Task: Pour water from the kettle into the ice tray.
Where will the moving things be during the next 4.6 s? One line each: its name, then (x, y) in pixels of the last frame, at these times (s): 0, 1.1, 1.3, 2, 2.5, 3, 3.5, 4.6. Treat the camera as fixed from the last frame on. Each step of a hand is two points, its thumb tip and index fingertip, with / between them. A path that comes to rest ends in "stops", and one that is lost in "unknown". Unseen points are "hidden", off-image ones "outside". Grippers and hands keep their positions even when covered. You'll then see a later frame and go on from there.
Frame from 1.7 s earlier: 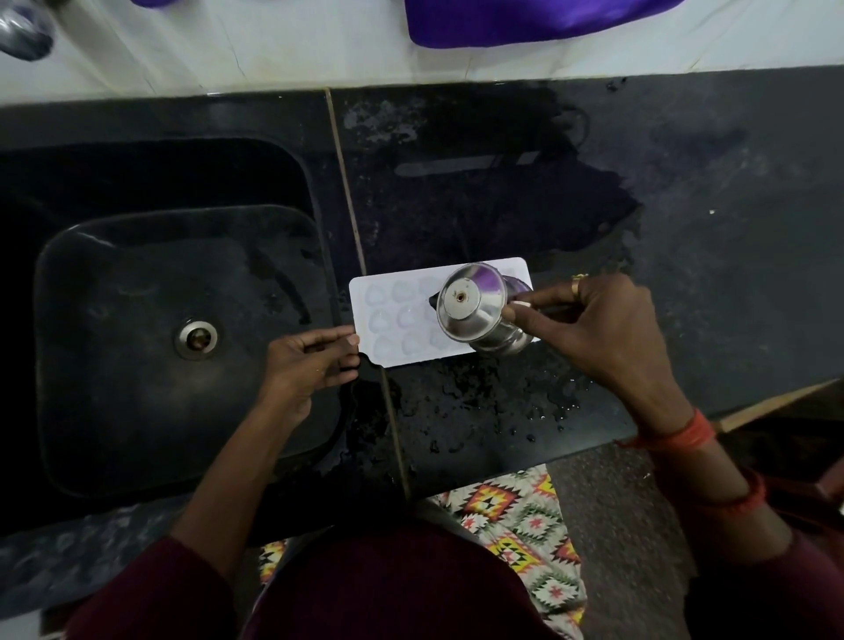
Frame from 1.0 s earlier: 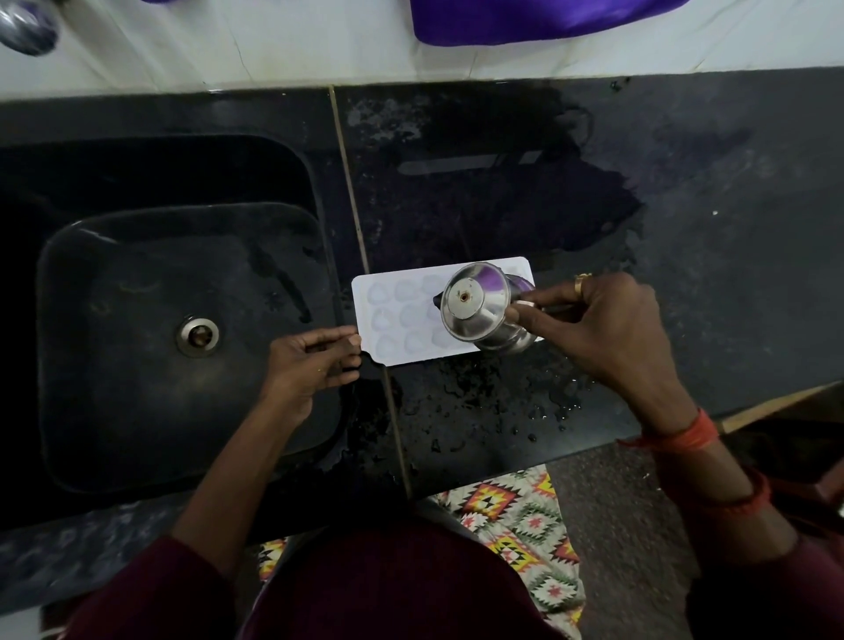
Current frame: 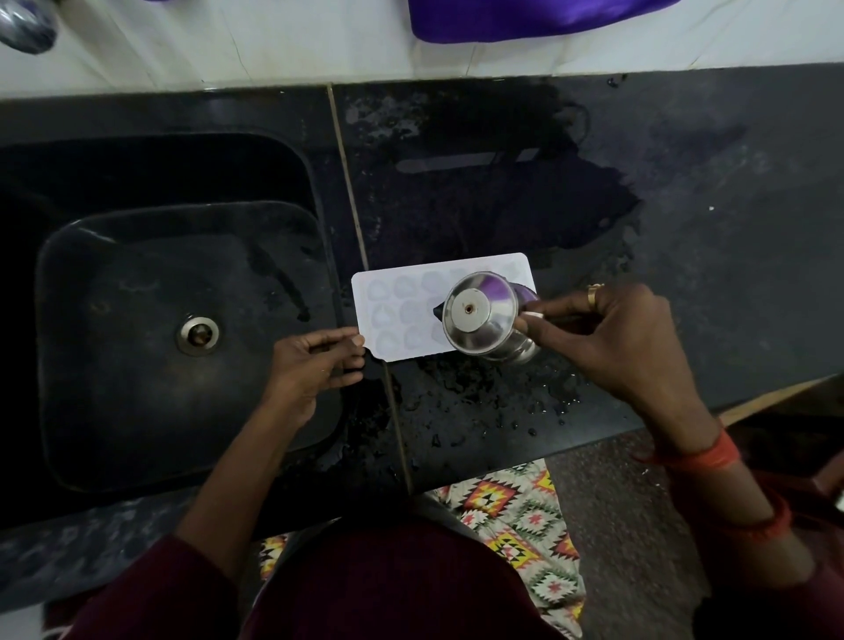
small steel kettle: (491, 317) (494, 331) (491, 326) (458, 324) (452, 334) (454, 335) (454, 313) (452, 301)
right hand: (526, 317)/(530, 310) (526, 334)/(529, 323) (528, 332)/(534, 319) (484, 325)/(492, 312) (475, 336)/(483, 325) (476, 335)/(483, 323) (484, 314)/(492, 299) (469, 303)/(482, 284)

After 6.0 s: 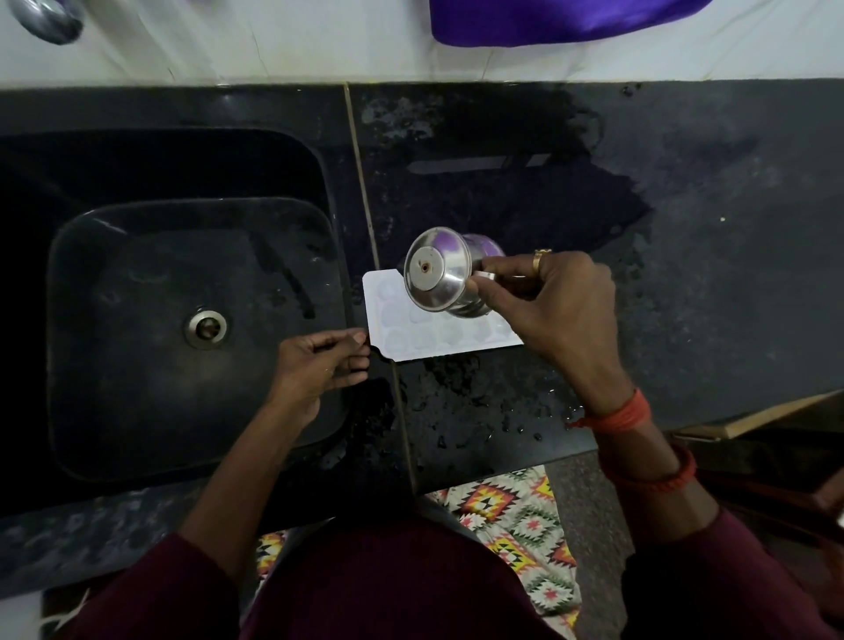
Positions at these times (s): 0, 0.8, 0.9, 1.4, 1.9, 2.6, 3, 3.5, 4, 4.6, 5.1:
small steel kettle: (452, 272) (457, 272) (457, 272) (457, 261) (467, 182) (451, 169) (448, 167) (448, 162) (448, 156) (442, 128) (443, 129)
right hand: (470, 273)/(483, 259) (473, 273)/(485, 260) (472, 274)/(486, 260) (484, 264)/(493, 254) (508, 197)/(504, 201) (472, 193)/(468, 198) (467, 189)/(465, 193) (472, 175)/(470, 187) (468, 176)/(467, 187) (460, 146)/(461, 158) (471, 208)/(476, 201)

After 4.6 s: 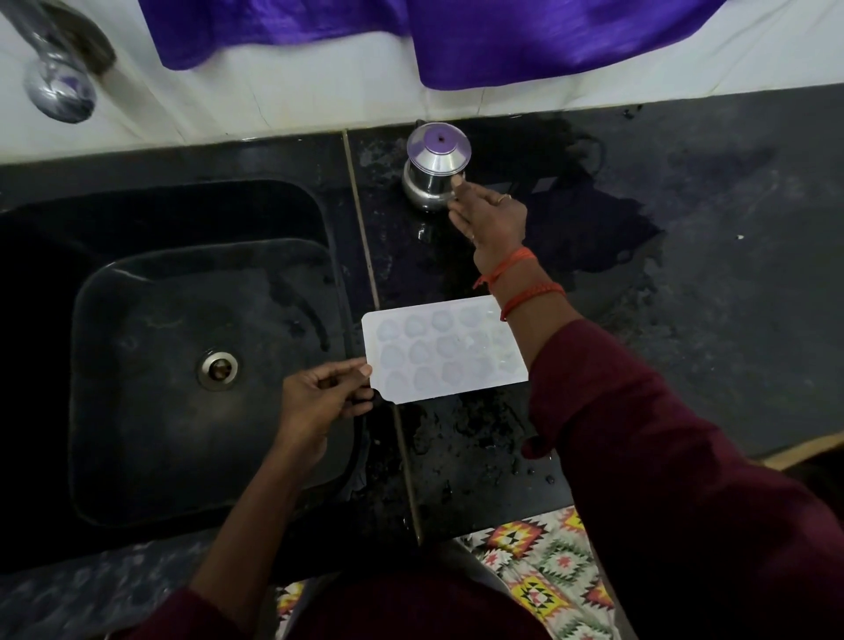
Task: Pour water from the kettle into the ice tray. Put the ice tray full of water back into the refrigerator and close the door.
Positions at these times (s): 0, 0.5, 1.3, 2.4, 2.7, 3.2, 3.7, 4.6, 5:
white plastic ice tray: (452, 347) (452, 347) (461, 346) (450, 347) (435, 348) (375, 365) (246, 431) outside outside
left hand: (368, 369)/(368, 364) (369, 370)/(368, 365) (369, 361)/(367, 355) (356, 356)/(355, 348) (338, 361)/(337, 354) (270, 394)/(269, 386) (129, 492)/(129, 486) outside outside
right hand: (453, 185)/(456, 195) (467, 245)/(472, 237) (559, 326)/(555, 315) (540, 336)/(533, 326) (527, 332)/(520, 322) (464, 336)/(461, 325) (348, 369)/(342, 359) (119, 524)/(102, 518) (45, 588)/(27, 588)

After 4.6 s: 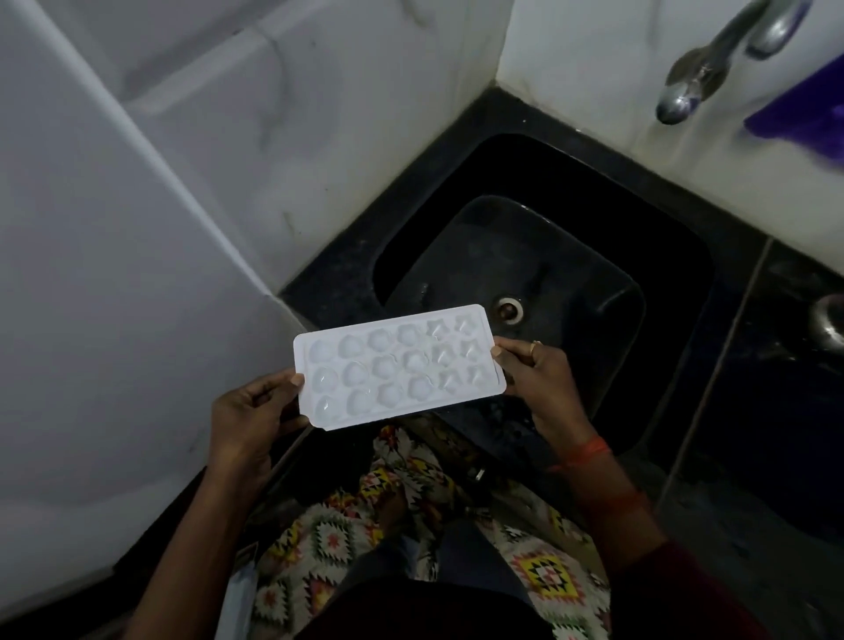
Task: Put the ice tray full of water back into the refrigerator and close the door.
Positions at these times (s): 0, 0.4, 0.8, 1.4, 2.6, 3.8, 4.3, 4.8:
white plastic ice tray: (398, 366) (349, 389) (308, 437) (219, 601) outside hidden hidden hidden
left hand: (299, 376)/(300, 373) (249, 429)/(249, 423) (216, 517)/(213, 505) outside outside unknown
right hand: (490, 351)/(486, 339) (441, 347)/(433, 339) (388, 361)/(380, 354) (291, 464)/(281, 456) outside unknown

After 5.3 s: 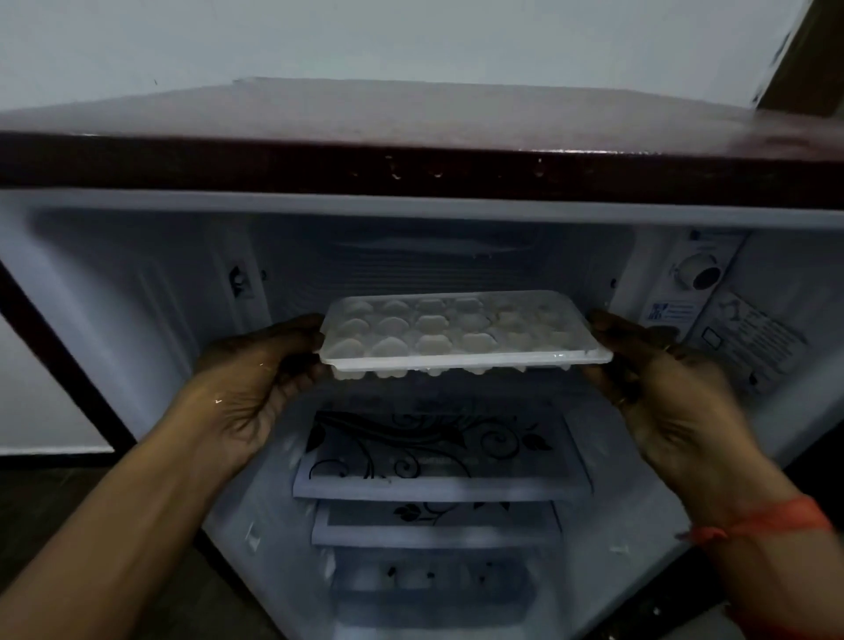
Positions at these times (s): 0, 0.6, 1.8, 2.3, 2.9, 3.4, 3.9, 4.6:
white plastic ice tray: (458, 333) (444, 311) (439, 288) (439, 281) (438, 273) stops
left hand: (323, 337)/(325, 322) (328, 330)/(325, 298) (359, 296)/(356, 284) unknown
right hand: (594, 330)/(595, 321) (555, 331)/(558, 300) (532, 304)/(536, 289) unknown

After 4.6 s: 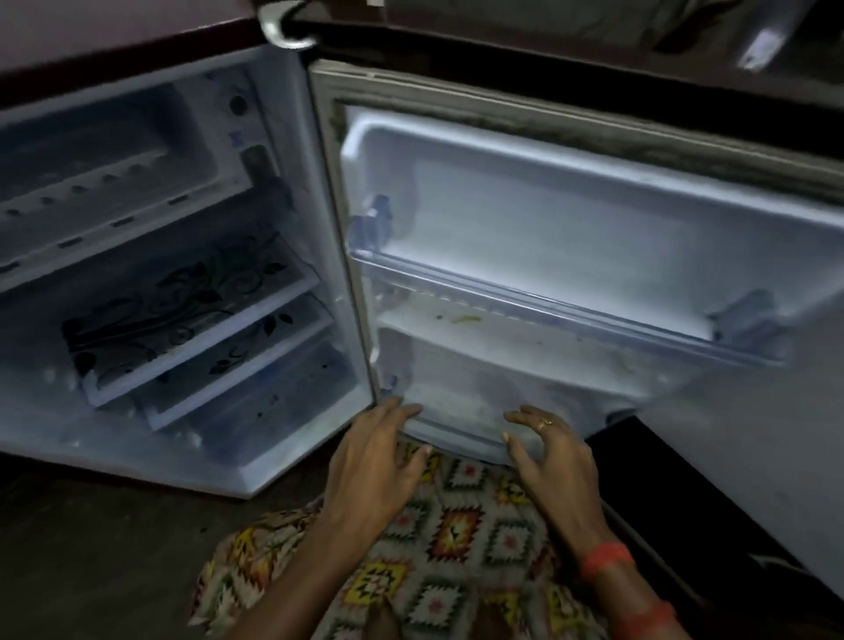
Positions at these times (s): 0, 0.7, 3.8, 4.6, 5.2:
maroon refrigerator door: (554, 290) (554, 290) (215, 517) (87, 314) (71, 291)
left hand: (428, 447)/(420, 402) outside unknown
right hand: (504, 438)/(505, 420) (730, 437)/(735, 426) outside outside outside

